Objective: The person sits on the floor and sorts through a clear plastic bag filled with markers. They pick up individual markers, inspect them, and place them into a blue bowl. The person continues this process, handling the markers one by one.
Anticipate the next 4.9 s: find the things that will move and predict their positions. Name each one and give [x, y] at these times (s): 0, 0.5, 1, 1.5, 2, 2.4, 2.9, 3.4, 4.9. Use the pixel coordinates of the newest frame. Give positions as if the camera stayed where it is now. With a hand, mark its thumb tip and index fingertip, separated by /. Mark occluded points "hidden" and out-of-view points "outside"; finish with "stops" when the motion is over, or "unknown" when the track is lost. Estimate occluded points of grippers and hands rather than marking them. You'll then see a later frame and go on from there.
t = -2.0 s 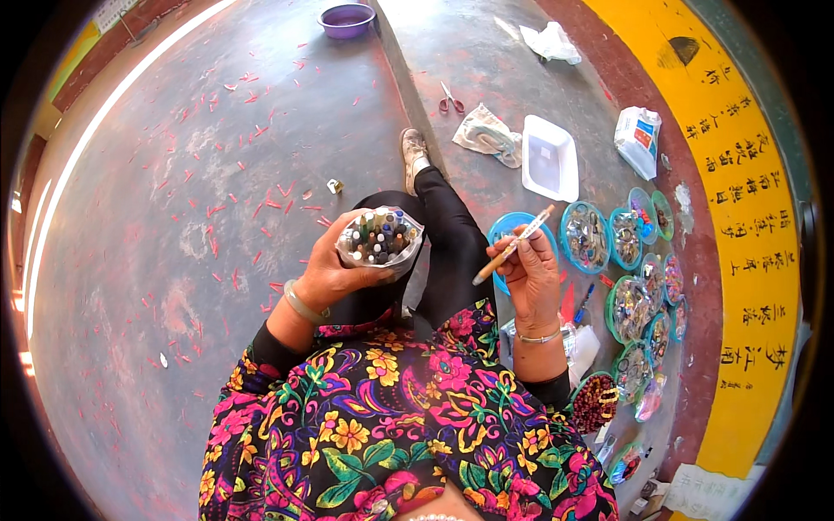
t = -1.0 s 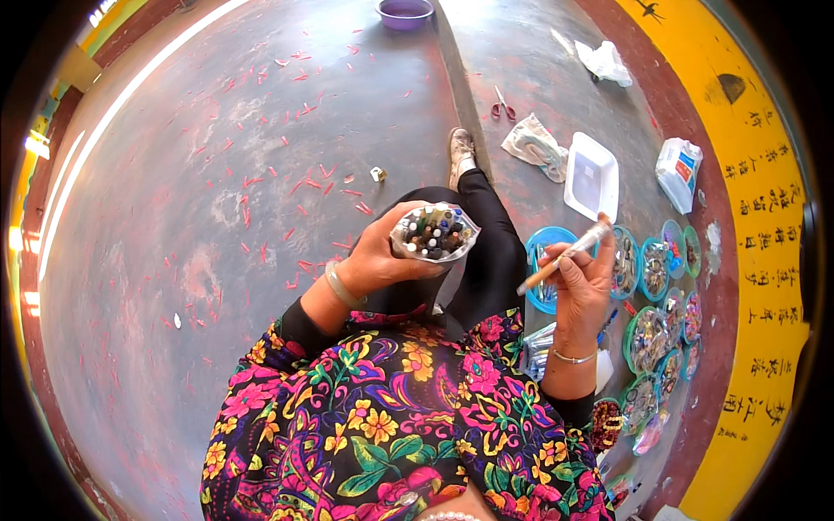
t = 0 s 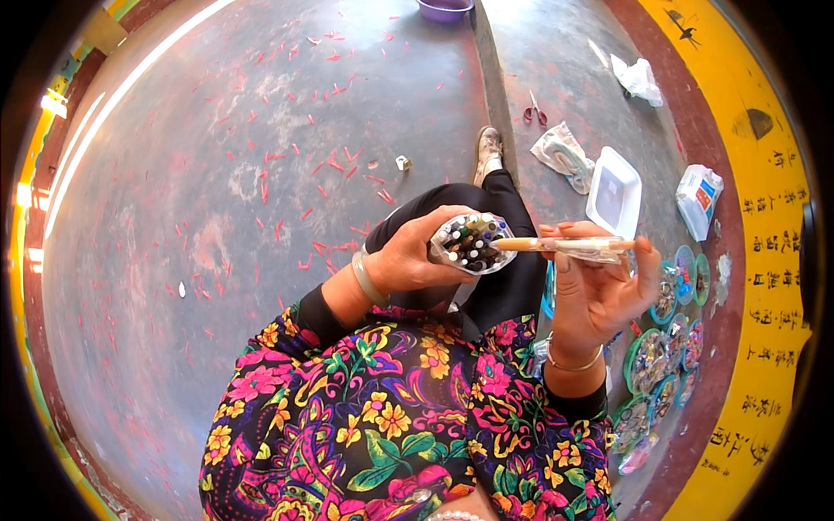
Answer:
clear plastic bag of pens: [473, 244] [471, 247] [473, 246] [471, 247] [471, 244] [462, 237] [453, 230] [446, 226] [471, 235]
clear pen with tan grip: [563, 245] [514, 252] [506, 253] [495, 258] hidden hidden hidden hidden hidden
left hand: [471, 282]/[484, 215] [473, 285]/[486, 219] [471, 283]/[483, 217] [472, 287]/[483, 217] [470, 283]/[481, 215] [461, 282]/[467, 203] [459, 268]/[451, 186] [453, 264]/[440, 186] [472, 274]/[475, 201]
right hand: [557, 255]/[619, 226] [512, 262]/[534, 238] [517, 256]/[531, 243] [498, 262]/[511, 257] [498, 266]/[495, 253] [479, 274]/[490, 253] [583, 241]/[590, 225] [552, 286]/[560, 286] [631, 284]/[669, 260]

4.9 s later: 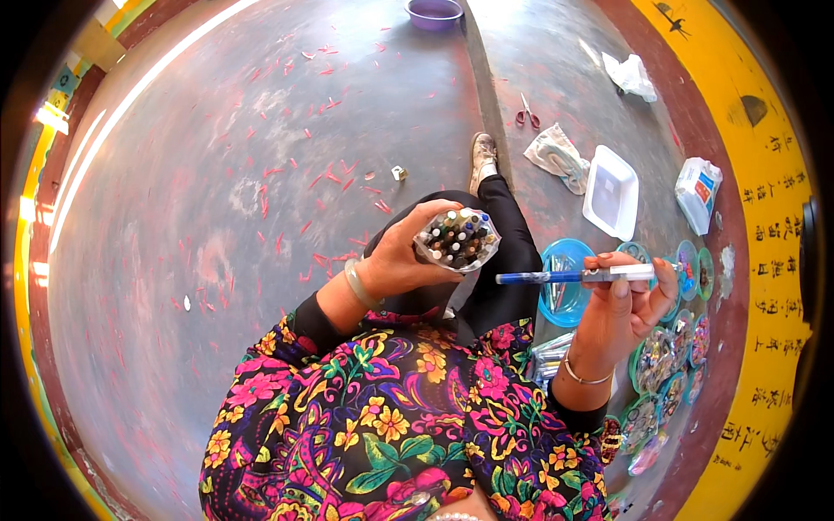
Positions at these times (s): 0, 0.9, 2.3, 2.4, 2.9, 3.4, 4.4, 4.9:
clear plastic bag of pens: [457, 240] [459, 236] [459, 235] [459, 234] [459, 233] [460, 237] [452, 225] [444, 228]
white pen with blue grip: [575, 275] [512, 259] [493, 237] [499, 244] [500, 254] [491, 233] hidden hidden
left hand: [460, 278]/[459, 206] [462, 277]/[464, 204] [460, 279]/[462, 202] [459, 278]/[461, 202] [460, 273]/[462, 202] [462, 281]/[463, 205] [455, 268]/[453, 195] [449, 270]/[444, 196]
right hand: [618, 281]/[657, 253] [539, 268]/[567, 237] [518, 237]/[543, 214] [525, 244]/[549, 223] [529, 251]/[552, 232] [509, 217]/[530, 193] [457, 263]/[458, 245] [450, 275]/[456, 255]

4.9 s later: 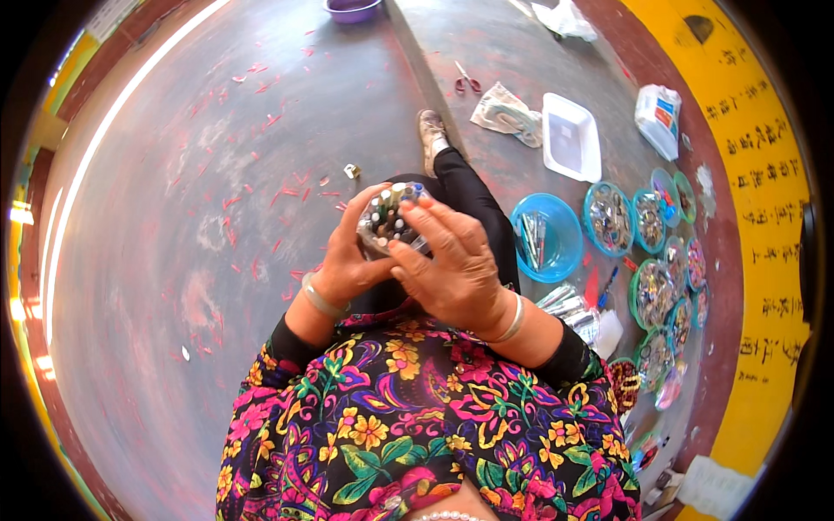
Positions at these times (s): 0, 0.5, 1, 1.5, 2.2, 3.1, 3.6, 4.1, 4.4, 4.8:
clear plastic bag of pens: [392, 218] [394, 216] [400, 225] [403, 223] [413, 238] [422, 248] [416, 242] [419, 242] [415, 235] [416, 231]
clear pen with pink grip: hidden hidden hidden hidden [578, 229] [464, 257] [453, 253] [441, 259] [444, 250] [472, 257]
left hand: [408, 259]/[384, 185] [410, 253]/[391, 184] [407, 264]/[390, 191] [413, 261]/[393, 189] [419, 280]/[407, 203] [428, 282]/[418, 210] [428, 279]/[413, 205] [431, 286]/[421, 205] [429, 276]/[414, 199] [427, 268]/[413, 194]
right hand: [406, 264]/[406, 243] [429, 255]/[423, 237] [548, 245]/[552, 243] [531, 253]/[533, 257] [582, 219]/[606, 202] [493, 259]/[510, 236] [471, 255]/[482, 234] [449, 270]/[445, 255] [479, 252]/[490, 236] [495, 268]/[524, 257]

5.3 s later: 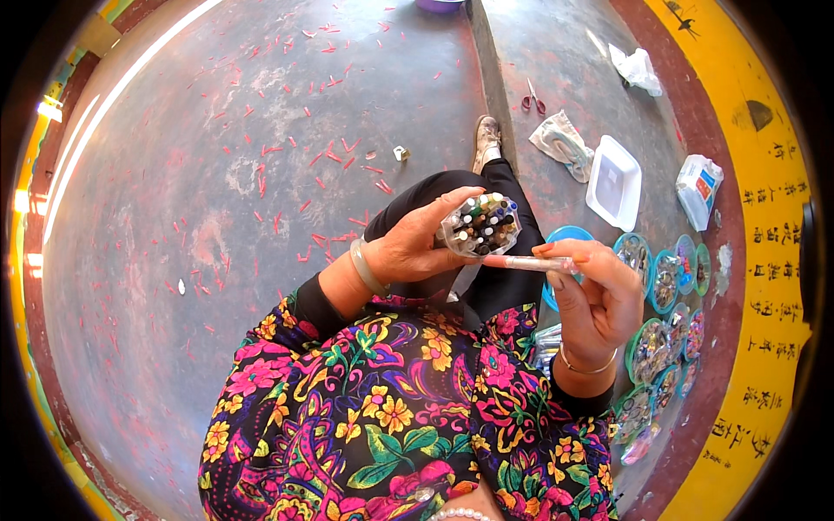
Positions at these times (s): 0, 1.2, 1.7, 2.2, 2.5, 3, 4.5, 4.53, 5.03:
clear plastic bag of pens: [481, 225] [454, 225] [463, 222] [479, 233] [478, 234] [475, 224] [598, 420] [593, 427] [529, 433]
clear pen with pink grip: [529, 263] [569, 252] [527, 254] [496, 228] [490, 220] [544, 222] hidden hidden hidden
left hand: [479, 262]/[485, 189] [449, 261]/[466, 198] [462, 261]/[476, 194] [473, 270]/[484, 200] [471, 273]/[486, 200] [471, 265]/[484, 195] [530, 250]/[534, 246] [530, 248]/[535, 245] [523, 251]/[529, 247]
right hand: [548, 269]/[577, 255] [612, 262]/[643, 234] [561, 277]/[601, 254] [528, 235]/[546, 209] [522, 216]/[534, 183] [583, 221]/[610, 191] [589, 430]/[601, 420] [583, 437]/[592, 428] [533, 429]/[530, 431]

